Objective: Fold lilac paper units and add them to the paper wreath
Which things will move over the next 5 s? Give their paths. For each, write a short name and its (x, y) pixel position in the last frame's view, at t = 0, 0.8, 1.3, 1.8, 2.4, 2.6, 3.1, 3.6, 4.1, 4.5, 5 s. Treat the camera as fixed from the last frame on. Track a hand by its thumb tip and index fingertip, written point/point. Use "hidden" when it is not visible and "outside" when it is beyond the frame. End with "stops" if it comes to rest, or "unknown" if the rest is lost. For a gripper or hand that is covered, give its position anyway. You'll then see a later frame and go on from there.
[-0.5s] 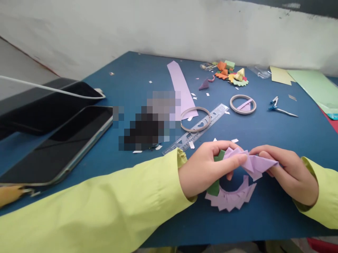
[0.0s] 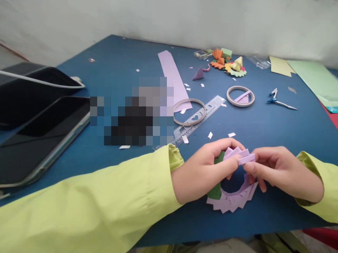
lilac and green paper wreath: (232, 180) (239, 181) (237, 185) (237, 186) (242, 183) (241, 184) (242, 183) (241, 181) (242, 183) (240, 184) (239, 187)
left hand: (247, 154)/(247, 160) (255, 159)/(247, 165) (247, 157)/(249, 172) (249, 165)/(250, 170) (248, 162)/(250, 167) (247, 163)/(249, 167) (244, 163)/(249, 166) (247, 159)/(249, 167) (248, 164)/(251, 169) (248, 166)/(250, 168) (249, 168)/(252, 172)
right hand: (241, 173)/(246, 174) (250, 165)/(251, 160) (249, 166)/(262, 171) (248, 165)/(258, 170) (246, 161)/(250, 173) (245, 162)/(249, 172) (244, 165)/(250, 175) (243, 172)/(250, 177) (242, 173)/(249, 179) (242, 172)/(250, 182) (242, 178)/(250, 187)

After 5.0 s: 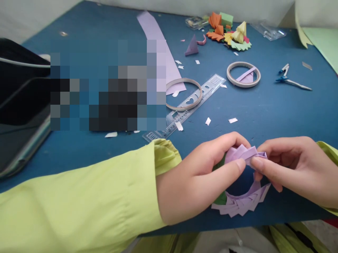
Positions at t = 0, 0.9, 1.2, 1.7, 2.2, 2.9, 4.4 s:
lilac and green paper wreath: (240, 181) (239, 179) (239, 184) (238, 185) (236, 186) (239, 183) (243, 149)
left hand: (253, 159)/(257, 164) (250, 160)/(251, 156) (250, 160)/(251, 158) (251, 159)/(252, 160) (254, 160)/(256, 160) (251, 157)/(254, 155) (225, 181)/(261, 173)
right hand: (244, 170)/(254, 180) (246, 176)/(256, 182) (246, 178)/(256, 183) (246, 185)/(257, 186) (245, 185)/(253, 188) (244, 176)/(252, 180) (258, 81)/(251, 72)

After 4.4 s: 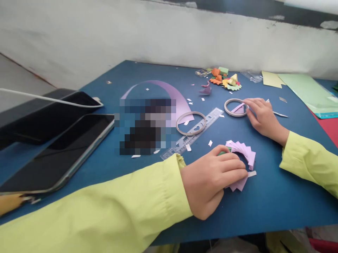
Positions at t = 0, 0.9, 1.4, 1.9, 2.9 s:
folded lilac paper unit: (239, 109) (242, 108) (256, 108) (254, 109) (250, 111)
folded lilac paper unit: (206, 90) (206, 90) (220, 85) (251, 109) (244, 108)
thin tape roll: (191, 123) (191, 123) (191, 123) (202, 121) (225, 117)
left hand: (224, 191)/(252, 183) (224, 121)/(224, 114) (223, 95)/(223, 86) (233, 125)/(236, 115) (226, 136)/(227, 126)
right hand: (247, 111)/(241, 105) (239, 111)/(240, 100) (249, 109)/(252, 100) unknown

